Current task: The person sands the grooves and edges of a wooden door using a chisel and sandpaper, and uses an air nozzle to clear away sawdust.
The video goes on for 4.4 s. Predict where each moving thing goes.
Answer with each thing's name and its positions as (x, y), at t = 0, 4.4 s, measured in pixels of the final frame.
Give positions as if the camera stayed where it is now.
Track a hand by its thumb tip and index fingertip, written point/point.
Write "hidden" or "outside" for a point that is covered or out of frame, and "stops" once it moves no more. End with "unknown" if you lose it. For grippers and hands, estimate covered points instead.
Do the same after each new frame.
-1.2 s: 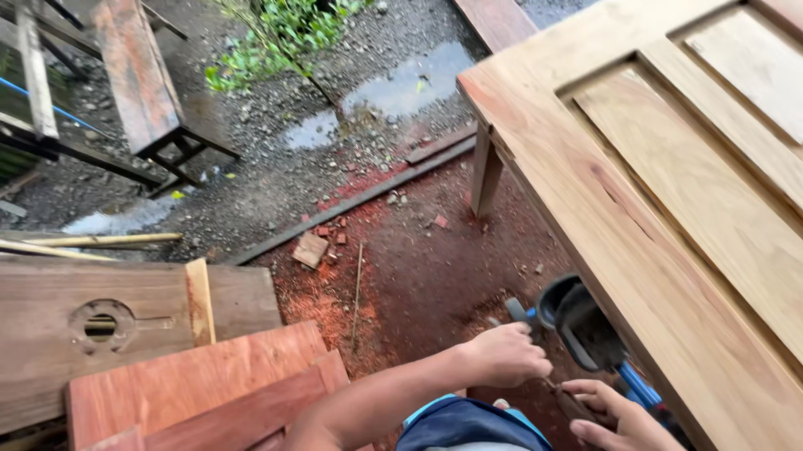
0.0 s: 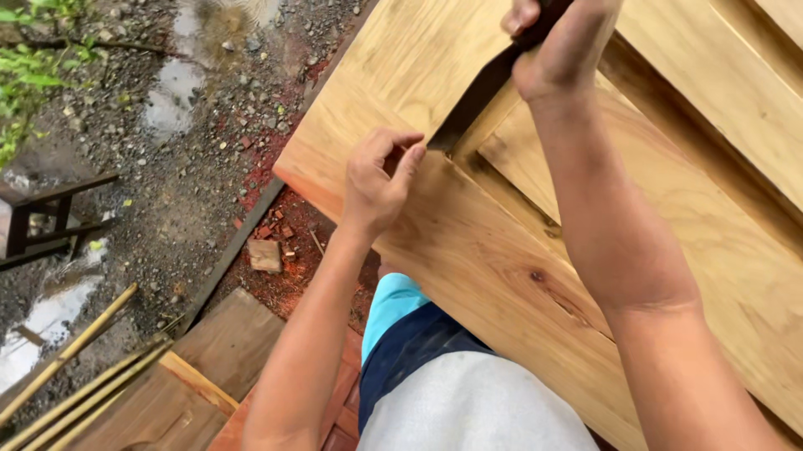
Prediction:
wide chisel with dark wooden handle: (504, 65) (481, 46)
left hand: (420, 147)/(420, 137) (438, 154)/(429, 159)

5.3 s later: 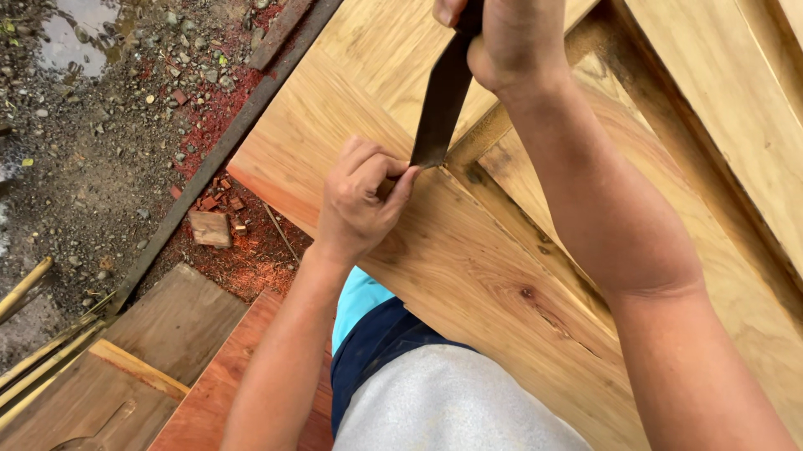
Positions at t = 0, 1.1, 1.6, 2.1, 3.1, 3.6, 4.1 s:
wide chisel with dark wooden handle: (459, 44) (491, 49) (468, 42) (595, 130) (783, 259) (768, 248) (768, 248)
left hand: (417, 165)/(407, 171) (432, 161)/(419, 171) (425, 168)/(410, 184) (435, 194)/(425, 177) (444, 192)/(445, 166) (394, 186)/(401, 180) (530, 276)/(557, 240)

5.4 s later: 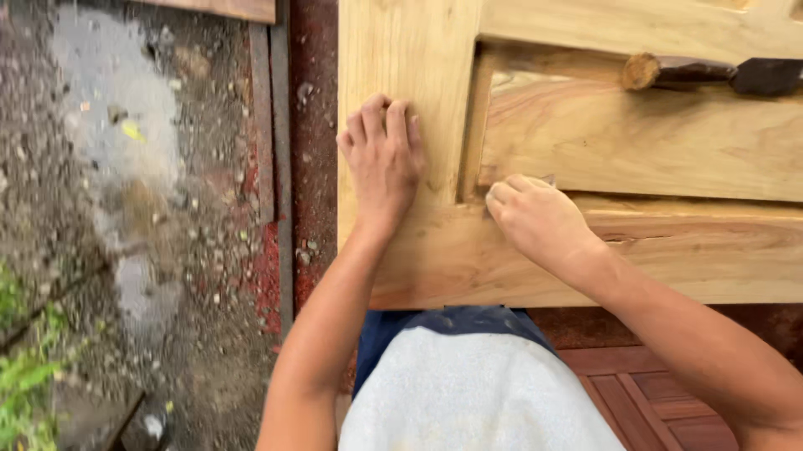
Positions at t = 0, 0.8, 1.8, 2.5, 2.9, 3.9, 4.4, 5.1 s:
folded dark sandpaper: (533, 187) (475, 203) (480, 214) (498, 220) (482, 214) (471, 186) (478, 175) (534, 187)
left hand: (410, 117)/(404, 104) (410, 113)/(403, 101) (412, 113)/(408, 97) (411, 116)/(406, 100) (414, 111)/(410, 94) stops
right hand: (491, 210)/(482, 202) (487, 221)/(476, 201) (475, 217)/(460, 209) (506, 217)/(481, 211) (498, 221)/(473, 211) (489, 215)/(468, 206) (485, 207)/(466, 200) (512, 218)/(495, 205)

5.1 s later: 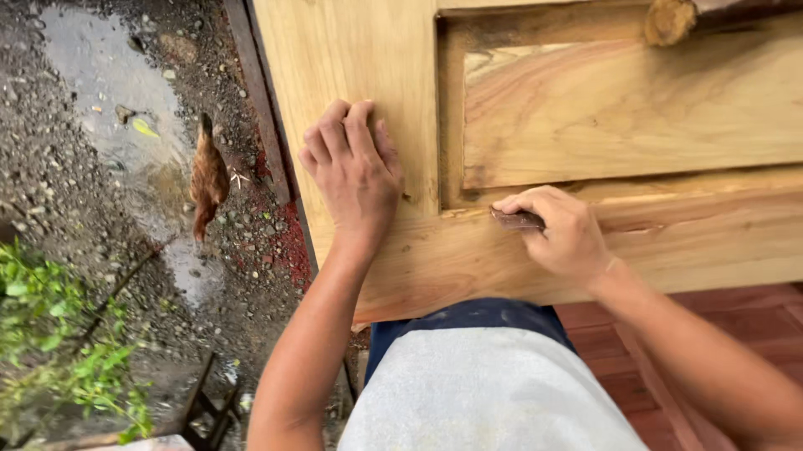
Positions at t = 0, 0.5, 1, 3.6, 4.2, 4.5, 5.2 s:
folded dark sandpaper: (517, 219) (492, 220) (470, 233) (590, 284) (482, 229) (465, 233) (539, 234)
right hand: (511, 223)/(488, 215) (480, 214)/(478, 213) (489, 221)/(472, 217) outside (502, 224)/(474, 214) (484, 233)/(454, 218) (556, 232)/(526, 215)

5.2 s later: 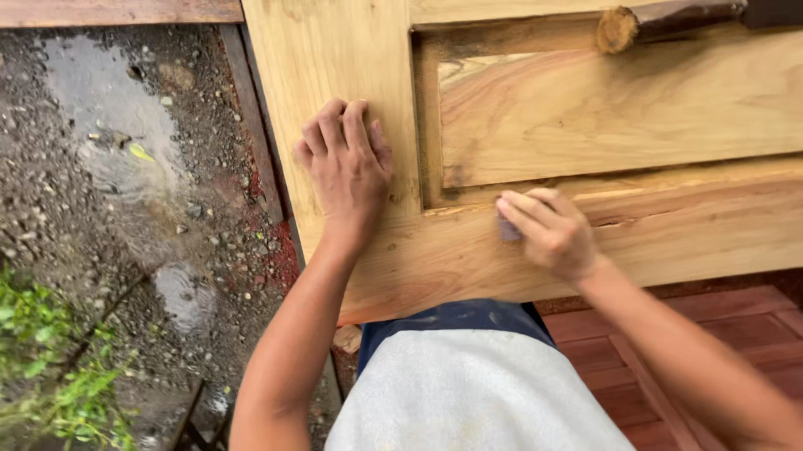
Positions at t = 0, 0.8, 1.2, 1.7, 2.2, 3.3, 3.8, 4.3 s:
folded dark sandpaper: (512, 223) (502, 223) (521, 232) (464, 233) (565, 211) (531, 194) (510, 202) (615, 212)
left hand: (370, 123)/(360, 105) (373, 123)/(363, 101) (378, 123)/(367, 103) (387, 131)/(384, 121) (451, 217)/(456, 204) (515, 213)/(547, 188) (504, 214)/(528, 188) (577, 218)/(599, 202)
right hand: (529, 223)/(500, 207) (513, 217)/(490, 205) (519, 214)/(499, 214) (449, 236)/(450, 212) (562, 210)/(554, 202) outside unknown

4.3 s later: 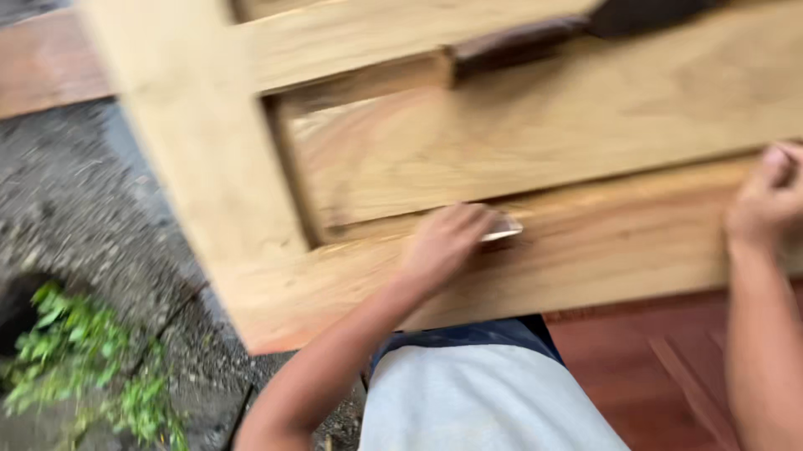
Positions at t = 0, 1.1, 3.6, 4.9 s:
wide chisel with dark wooden handle: (583, 25) (583, 25) (583, 25) (541, 30)
folded dark sandpaper: (498, 228) (483, 236) (688, 215) (685, 215)
left hand: (468, 235)/(487, 217) (463, 249)/(491, 224) (663, 232)/(692, 210) (452, 256)/(465, 228)

